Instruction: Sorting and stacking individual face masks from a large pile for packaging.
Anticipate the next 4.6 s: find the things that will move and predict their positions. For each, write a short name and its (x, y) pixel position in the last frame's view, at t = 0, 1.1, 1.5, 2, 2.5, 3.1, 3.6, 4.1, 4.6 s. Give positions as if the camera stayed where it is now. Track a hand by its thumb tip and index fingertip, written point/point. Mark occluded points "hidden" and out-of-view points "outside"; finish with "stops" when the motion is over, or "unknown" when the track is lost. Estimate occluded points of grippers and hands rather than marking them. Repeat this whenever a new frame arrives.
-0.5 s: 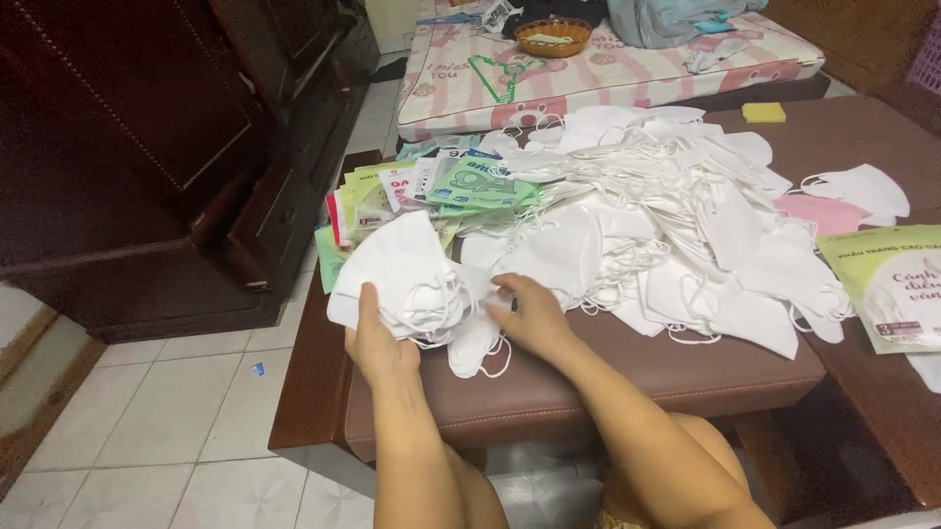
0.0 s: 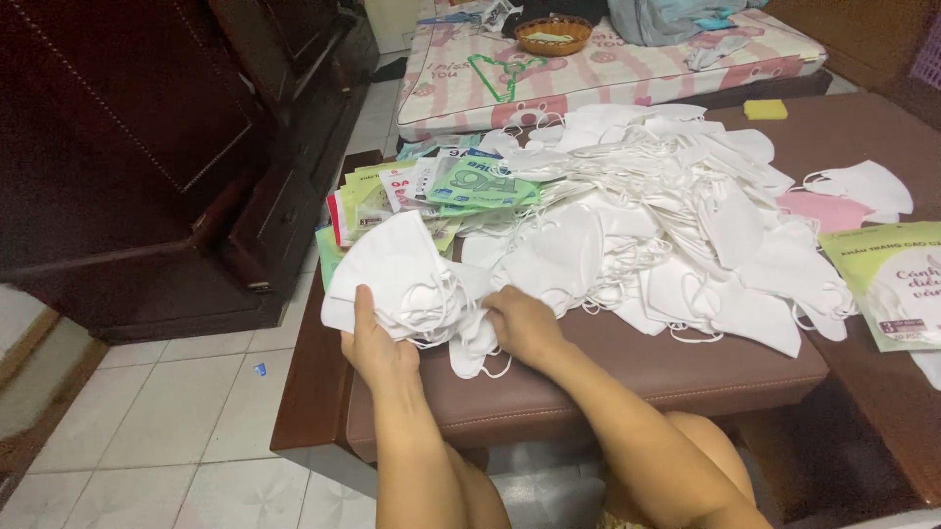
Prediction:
stack of white face masks: (394, 276) (440, 290) (398, 279) (397, 279) (408, 283) (444, 288) (439, 288) (389, 282) (399, 284)
white face mask: (476, 301) (458, 283) (401, 264) (400, 264) (411, 271) hidden hidden hidden hidden
white face mask: hidden hidden (472, 302) (474, 298) (538, 248) (467, 288) (444, 288) (395, 277) (407, 279)
left hand: (360, 282)/(349, 288) (439, 278)/(422, 275) (364, 280)/(361, 285) (363, 281)/(357, 285) (382, 280)/(370, 283) (451, 279)/(427, 276) (434, 279)/(408, 278) (367, 283)/(363, 284) (382, 274)/(367, 277)
right hand: (494, 315)/(485, 308) (486, 304)/(475, 289) (487, 321)/(479, 299) (489, 326)/(494, 271) (566, 249)/(589, 214) (500, 292)/(505, 260) (525, 269)/(527, 258) (482, 295)/(498, 256) (489, 276)/(487, 272)

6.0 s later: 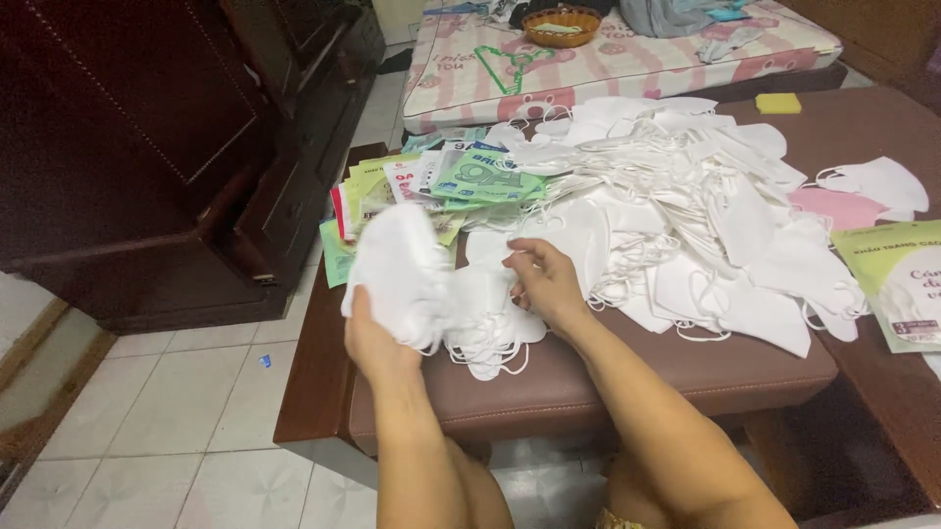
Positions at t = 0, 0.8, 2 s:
stack of white face masks: (397, 275) (398, 277) (419, 281)
white face mask: (482, 301) (476, 297) (428, 270)
left hand: (358, 278)/(362, 283) (357, 282)/(363, 285) (383, 272)/(381, 275)
right hand: (514, 258)/(511, 247) (494, 298)/(492, 283) (485, 304)/(502, 258)

